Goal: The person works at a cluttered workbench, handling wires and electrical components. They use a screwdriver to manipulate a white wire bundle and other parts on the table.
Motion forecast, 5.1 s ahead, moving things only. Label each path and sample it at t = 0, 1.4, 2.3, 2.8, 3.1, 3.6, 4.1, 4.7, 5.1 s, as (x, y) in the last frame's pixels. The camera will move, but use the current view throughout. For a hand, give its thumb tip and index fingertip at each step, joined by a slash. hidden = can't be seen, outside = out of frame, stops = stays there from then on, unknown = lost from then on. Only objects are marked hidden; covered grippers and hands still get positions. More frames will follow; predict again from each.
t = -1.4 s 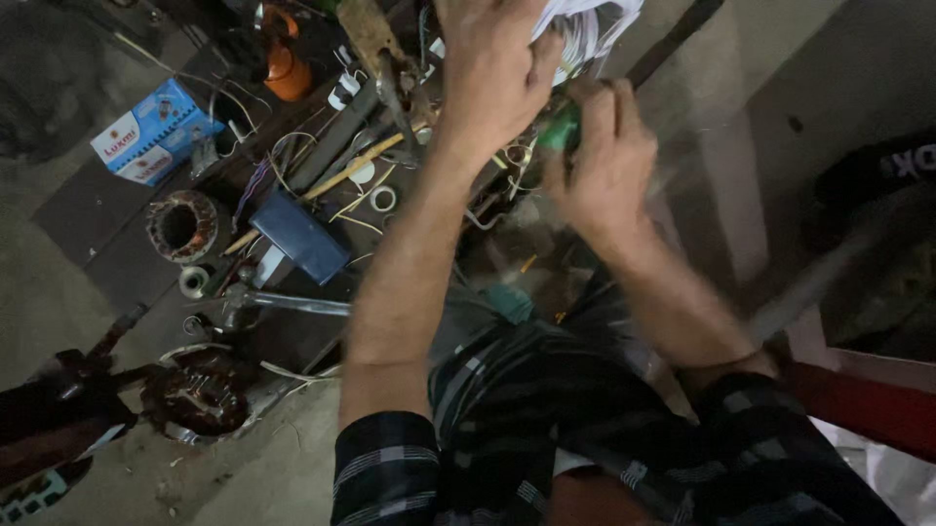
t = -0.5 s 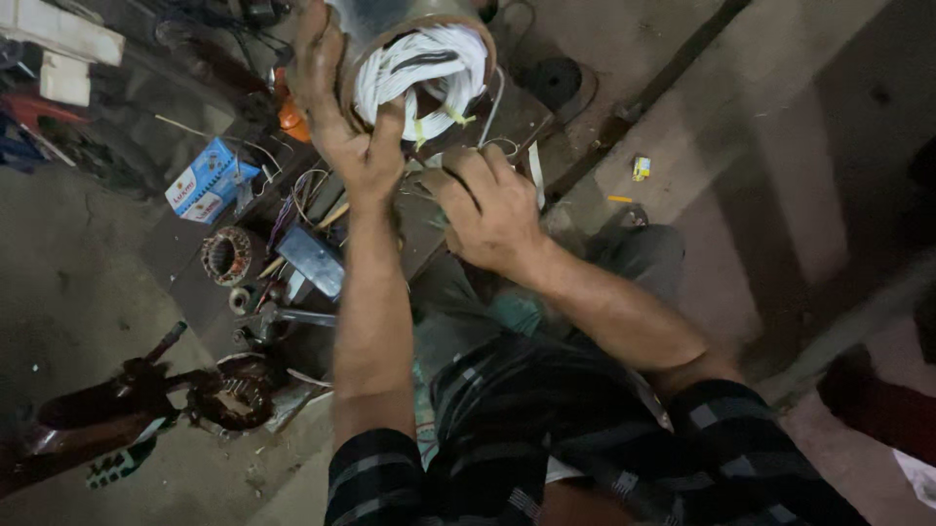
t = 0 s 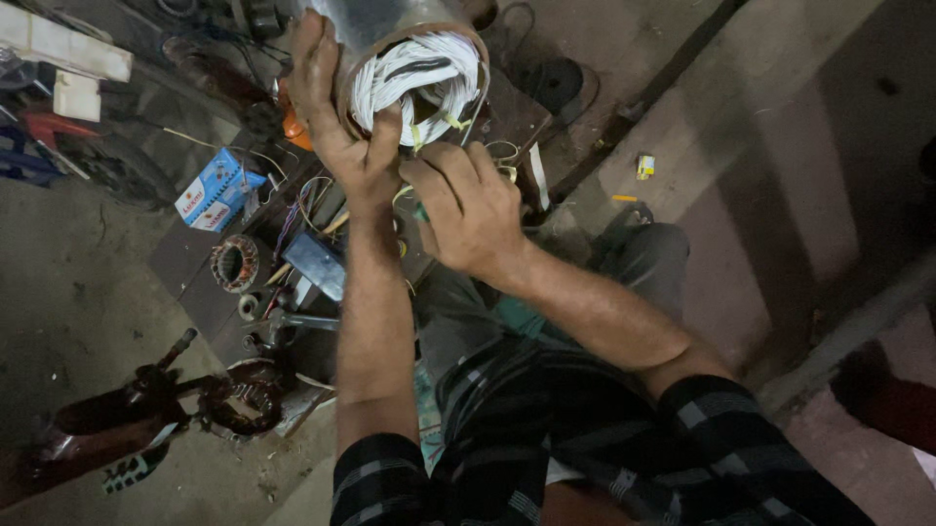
steel motor stator with white windings: (409, 70) (413, 55) (404, 53) (419, 31) (410, 28) (413, 30) (418, 36) (420, 67) (417, 67)
green-handled screwdriver: (420, 209) (417, 196) (411, 167) (442, 153) (436, 165) (477, 145) (518, 125) hidden hidden
pale yellow binding strip: hidden hidden (383, 204) (456, 243) (398, 219) (378, 186) (494, 203) (448, 239) (386, 219)
left hand: (393, 102)/(333, 38) (392, 98)/(337, 32) (391, 94)/(333, 34) (423, 87)/(352, 30) (396, 76)/(324, 16) (397, 81)/outside (400, 82)/outside (396, 101)/(361, 10) (404, 101)/(355, 11)
right hand: (419, 193)/(410, 158) (420, 192)/(412, 151) (397, 160)/(392, 135) (423, 126)/(429, 116) (405, 162)/(434, 145) (434, 134)/(436, 143) (540, 107)/(514, 124) (498, 152)/(496, 158) (419, 168)/(427, 166)

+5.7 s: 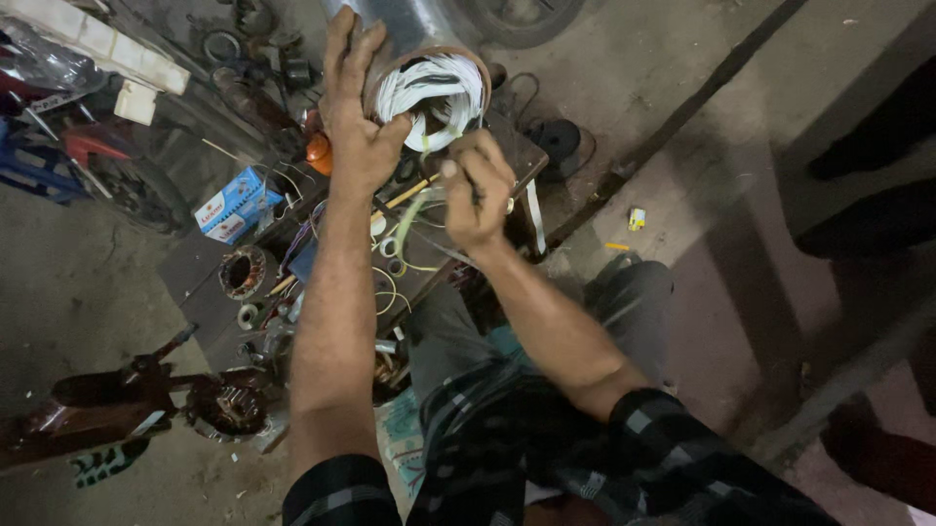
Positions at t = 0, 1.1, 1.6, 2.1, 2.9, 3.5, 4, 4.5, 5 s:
steel motor stator with white windings: (424, 80) (501, 68) (508, 71) (501, 72) (491, 73) (513, 62) (503, 65) (492, 68) (483, 78)
green-handled screwdriver: hidden (523, 194) (576, 166) (601, 158) (591, 159) (584, 157) (569, 159) (579, 129) (492, 107)
pale yellow binding strip: (405, 226) (502, 216) (530, 225) (565, 216) (557, 215) (551, 217) (543, 225) (550, 194) hidden
left hand: (406, 110)/(379, 31) (475, 66)/outside (489, 44)/(518, 19) unknown
right hand: (447, 164)/(450, 172) (508, 156)/(530, 168) (549, 157)/(566, 163) (599, 152)/(607, 156) (586, 157)/(592, 157) (582, 158)/(583, 155) (568, 169)/(569, 153) (574, 134)/(570, 113) (505, 120)/(505, 103)

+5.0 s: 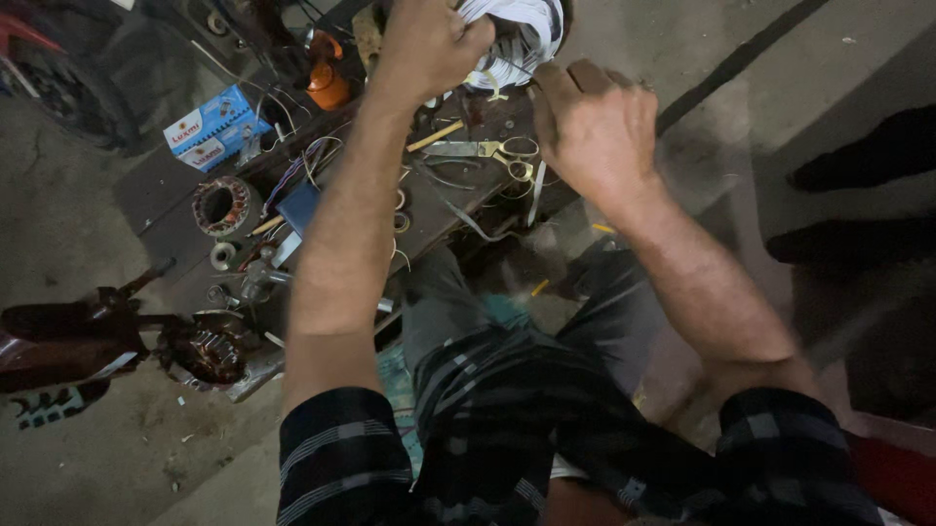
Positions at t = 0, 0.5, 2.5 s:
green-handled screwdriver: (529, 76) (530, 86) (538, 125)
right hand: (542, 93)/(545, 73) (543, 92)/(557, 82) (526, 124)/(532, 110)

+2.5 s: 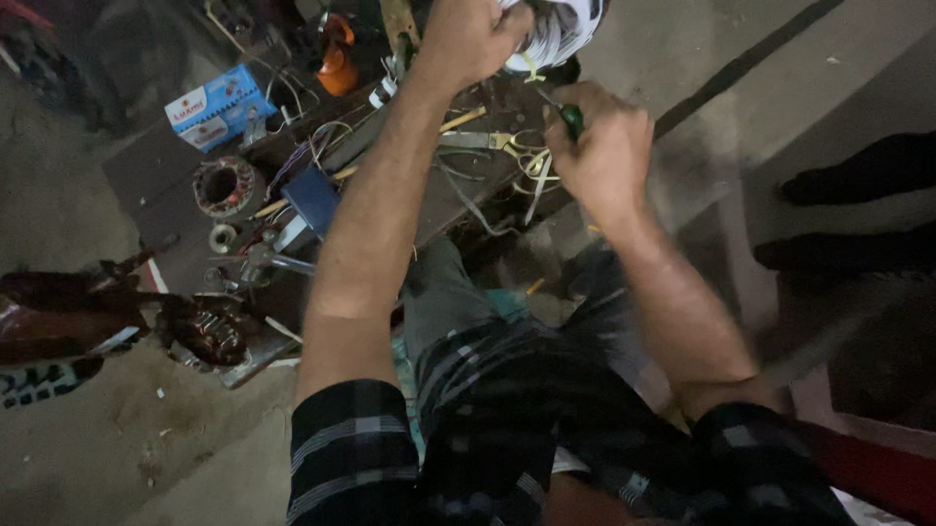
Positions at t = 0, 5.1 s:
green-handled screwdriver: (565, 111) (622, 107)
right hand: (552, 110)/(560, 96) (600, 92)/(618, 76)

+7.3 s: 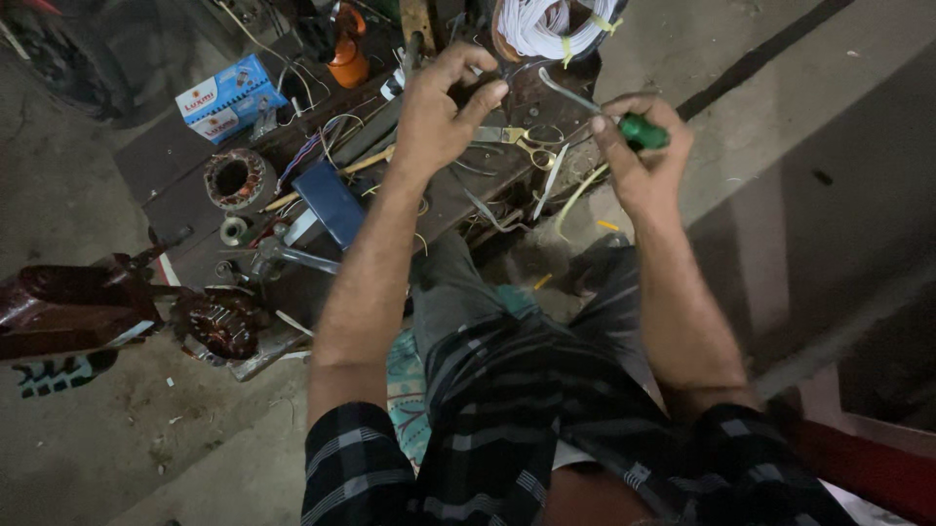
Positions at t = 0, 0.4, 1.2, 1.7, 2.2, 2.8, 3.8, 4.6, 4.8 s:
green-handled screwdriver: (617, 121) (637, 86) (584, 126) (560, 117) (560, 123) (563, 120) (559, 125) (564, 121) (552, 135)
pale yellow binding strip: (578, 193) (569, 137) (521, 182) (555, 228) (528, 220) (525, 224) (499, 229) (545, 251) (521, 182)
thin dark wire needle: (505, 70) (525, 63) (521, 77) (522, 77) (521, 86) (519, 84) (523, 88) stops
left hand: (504, 88)/(487, 65) (496, 66)/(473, 32) (507, 104)/(497, 93) (507, 114)/(495, 92) (510, 117)/(501, 99) (509, 118)/(497, 102) stops
right hand: (598, 120)/(609, 116) (611, 86)/(616, 85) (562, 117)/(565, 108) (566, 143)/(551, 130) (559, 162)/(544, 155) (560, 148)/(549, 154) (542, 156)/(535, 155) (558, 155)/(552, 147) (544, 158)/(539, 156)

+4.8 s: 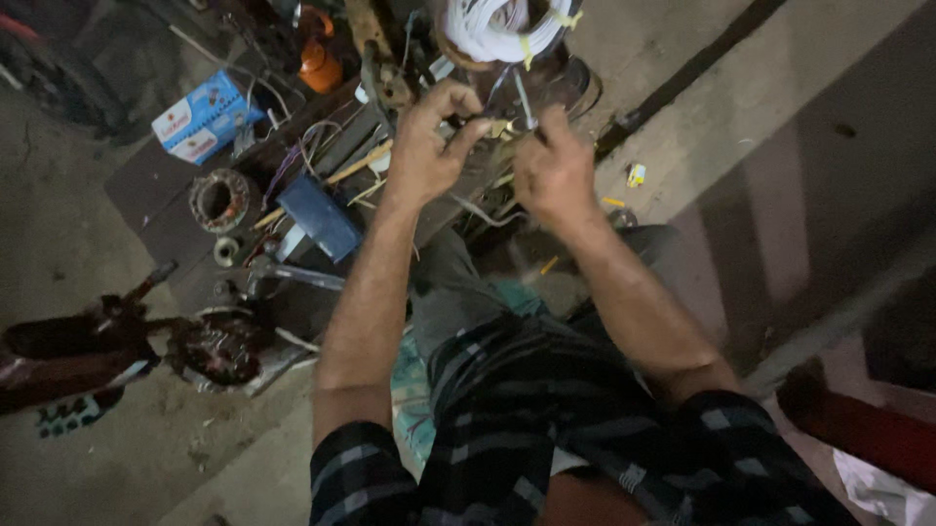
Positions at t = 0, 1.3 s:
green-handled screwdriver: (532, 126) (574, 93)
pale yellow binding strip: (505, 178) (544, 180)
right hand: (526, 150)/(521, 150) (566, 106)/(556, 92)

